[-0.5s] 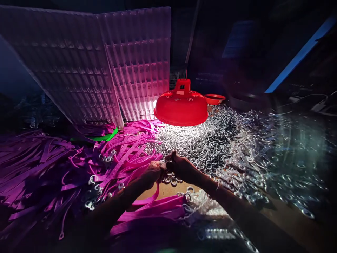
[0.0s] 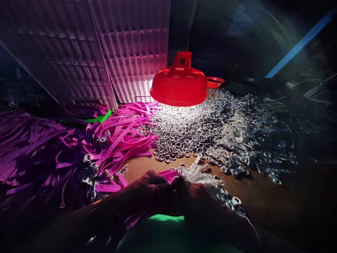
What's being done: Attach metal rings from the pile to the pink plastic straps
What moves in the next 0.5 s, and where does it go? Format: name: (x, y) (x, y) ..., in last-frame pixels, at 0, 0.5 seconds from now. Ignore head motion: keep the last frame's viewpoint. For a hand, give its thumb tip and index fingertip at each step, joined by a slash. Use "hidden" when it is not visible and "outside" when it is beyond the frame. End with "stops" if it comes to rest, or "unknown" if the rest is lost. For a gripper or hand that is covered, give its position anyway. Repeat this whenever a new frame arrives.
pink plastic strap: (124, 183) (128, 189)
metal ring: (166, 162) (172, 190)
left hand: (175, 187)/(172, 198) (176, 195)/(171, 209)

